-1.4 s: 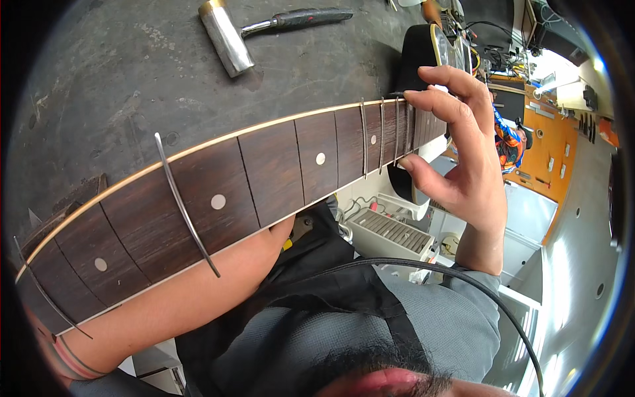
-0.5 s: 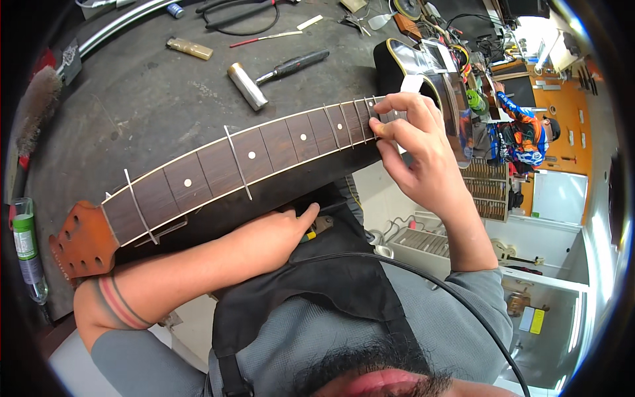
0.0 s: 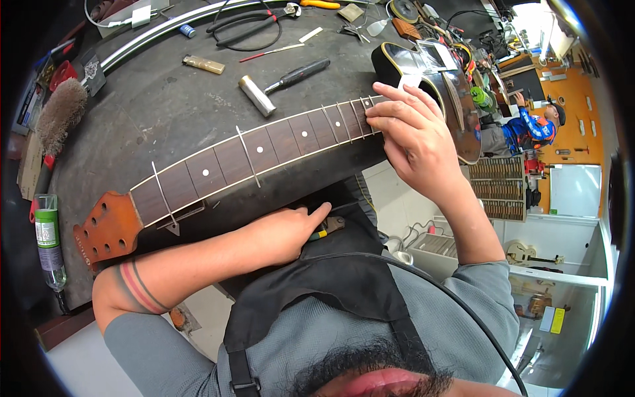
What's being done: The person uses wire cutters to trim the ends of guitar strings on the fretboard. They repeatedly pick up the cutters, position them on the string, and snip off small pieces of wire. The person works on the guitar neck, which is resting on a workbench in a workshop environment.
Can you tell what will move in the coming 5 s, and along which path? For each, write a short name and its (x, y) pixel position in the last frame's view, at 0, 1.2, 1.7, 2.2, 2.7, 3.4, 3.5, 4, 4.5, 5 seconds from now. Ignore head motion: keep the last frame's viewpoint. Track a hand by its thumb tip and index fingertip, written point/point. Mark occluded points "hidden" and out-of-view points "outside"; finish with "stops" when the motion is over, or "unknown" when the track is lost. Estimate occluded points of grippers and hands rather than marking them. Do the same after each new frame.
green and yellow handled wire cutters: (325, 227) (323, 240) (319, 253) (317, 227) (328, 233) (334, 229) (333, 229) (326, 229) (297, 239) (326, 226)
short piece of fret wire: hidden hidden (419, 45) (407, 95) (374, 199) (367, 196) (365, 196) (354, 196) (360, 190) (361, 196)
left hand: (294, 240)/(324, 205) (332, 267)/(337, 243) (335, 265)/(329, 239) (333, 257)/(333, 223) (330, 255)/(319, 215) (332, 256)/(326, 209) (333, 257)/(322, 210) (332, 255)/(318, 216) (329, 267)/(304, 215) (326, 267)/(310, 203)
right hand: (392, 134)/(379, 124) (427, 57)/(427, 53) (428, 46)/(430, 42) (470, 112)/(465, 107) (380, 203)/(373, 196) (373, 203)/(365, 197) (371, 202)/(364, 196) (361, 203)/(359, 201) (366, 197)/(360, 192) (368, 200)/(359, 195)

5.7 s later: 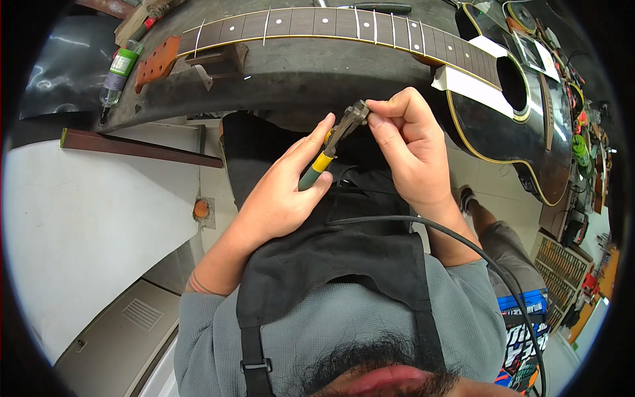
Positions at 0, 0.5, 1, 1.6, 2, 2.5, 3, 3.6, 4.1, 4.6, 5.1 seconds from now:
green and yellow handled wire cutters: (333, 142) (310, 134) (337, 143) (335, 145) (332, 148) (269, 126) (267, 127) (261, 130) (278, 133) (311, 160) (313, 162)
short piece of fret wire: (367, 106) (374, 103) (373, 107) (369, 107) (365, 113) (375, 109) (367, 114) (336, 146) (335, 139) (337, 149) (334, 154)
left hand: (326, 179)/(330, 119) (315, 179)/(318, 113) (318, 189)/(326, 106) (315, 194)/(325, 109) (327, 181)/(329, 119) (297, 146)/(312, 128) (313, 151)/(314, 130) (321, 156)/(308, 125) (295, 149)/(306, 127) (305, 178)/(313, 111) (302, 179)/(319, 115)
right hand: (373, 118)/(371, 114) (379, 113)/(372, 106) (380, 117)/(371, 110) (374, 120)/(372, 116) (371, 124)/(370, 122) (380, 117)/(371, 111) (380, 118)/(358, 124) (349, 147)/(350, 139) (348, 153)/(352, 145) (345, 162)/(351, 150) (344, 171)/(347, 153)

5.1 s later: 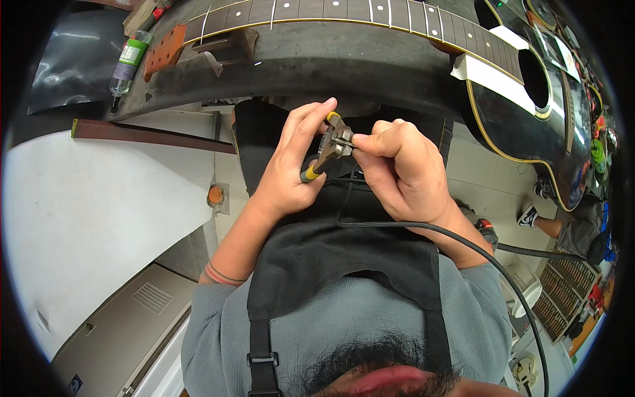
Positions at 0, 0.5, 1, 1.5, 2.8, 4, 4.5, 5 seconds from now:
green and yellow handled wire cutters: (325, 151) (325, 152) (323, 153) (323, 155) (343, 142) (317, 130) (348, 138) (343, 141)
short piece of fret wire: (346, 143) (346, 143) (342, 144) (341, 144) (381, 110) (385, 101) (382, 102) (377, 103)
left hand: (314, 168)/(332, 102) (310, 167)/(333, 109) (309, 171)/(332, 105) (325, 165)/(329, 123) (328, 173)/(342, 121) (331, 165)/(336, 125) (331, 182)/(341, 102) (341, 170)/(347, 119)
right hand: (357, 161)/(360, 143) (353, 162)/(361, 143) (350, 161)/(360, 146) (349, 159)/(356, 146) (385, 120)/(379, 108) (388, 110)/(384, 99) (387, 111)/(382, 102) (382, 111)/(380, 103)

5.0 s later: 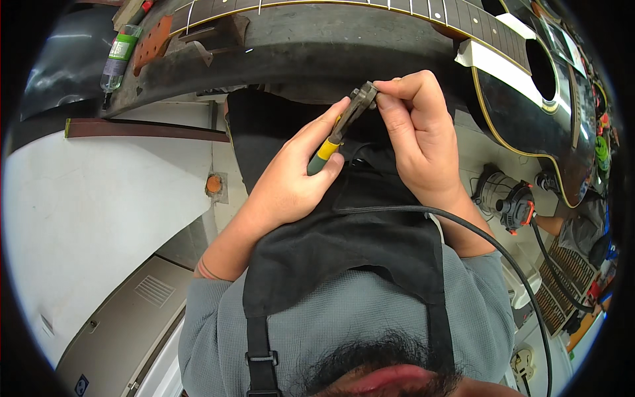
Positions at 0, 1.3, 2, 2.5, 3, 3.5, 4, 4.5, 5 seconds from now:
green and yellow handled wire cutters: (340, 129) (346, 125) (343, 126) (342, 127) (318, 107) (307, 103) (318, 102) (323, 104) (331, 107)
short piece of fret wire: (376, 89) (382, 87) (379, 90) (378, 91) (391, 83) (394, 83) (399, 79) stops
left hand: (339, 160)/(344, 106) (328, 171)/(337, 88) (329, 175)/(337, 96) (329, 172)/(339, 101) (333, 138)/(340, 125) (328, 135)/(339, 114) (336, 148)/(342, 102) (331, 137)/(344, 106) (331, 161)/(347, 100)
right hand: (382, 98)/(380, 90) (386, 96)/(383, 87) (385, 97)/(380, 86) (384, 99)/(379, 88) (393, 95)/(389, 81) (397, 93)/(388, 72) (402, 90)/(394, 66) (405, 89)/(395, 69) (407, 91)/(392, 69)

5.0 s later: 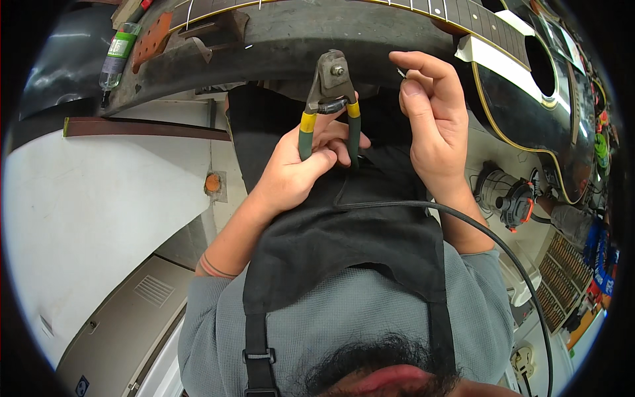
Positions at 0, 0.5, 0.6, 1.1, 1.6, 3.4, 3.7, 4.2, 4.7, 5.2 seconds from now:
green and yellow handled wire cutters: (331, 102) (336, 103) (338, 103) (337, 101) (337, 102) (353, 116) (352, 115) (349, 119) (296, 92) (284, 90)
short piece of fret wire: (402, 74) (400, 80) (397, 77) (385, 80) hidden (390, 79) (389, 80) (385, 85) (390, 85) (386, 88)
left hand: (332, 156)/(348, 96) (334, 159)/(352, 98) (333, 157)/(353, 99) (332, 155)/(352, 103) (329, 157)/(351, 104) (331, 160)/(351, 89) (332, 160)/(351, 89) (343, 154)/(351, 99) (317, 118)/(321, 91) (314, 118)/(309, 82)
right hand: (407, 86)/(392, 63) (404, 88)/(386, 69) (404, 86)/(386, 68) (395, 89)/(374, 74) (394, 91)/(372, 78) (395, 84)/(392, 75) (394, 86)/(390, 76) (390, 92)/(388, 86) (392, 95)/(390, 85) (392, 96)/(376, 88)

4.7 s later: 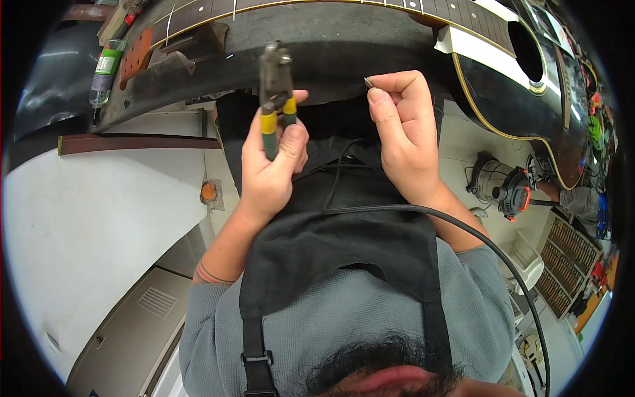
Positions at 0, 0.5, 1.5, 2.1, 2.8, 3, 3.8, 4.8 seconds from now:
green and yellow handled wire cutters: (277, 99) (264, 98) (266, 94) (267, 71) (275, 83) (297, 75) (301, 44) (355, 143)
short piece of fret wire: (369, 83) (364, 87) (364, 87) (339, 111) (346, 120) (352, 114) (356, 129) outside
left hand: (299, 123)/(302, 96) (295, 124)/(289, 87) (301, 122)/(294, 83) (325, 114)/(294, 51) (341, 126)/(309, 68) (357, 129)/(332, 73) (354, 132)/(353, 71) (317, 140)/(352, 122)
right hand: (372, 93)/(369, 83) (370, 95)/(355, 88) (366, 98)/(354, 83) (346, 121)/(350, 111) (352, 123)/(352, 114) (358, 119)/(353, 109) (357, 170)/(351, 90) (349, 17)/outside

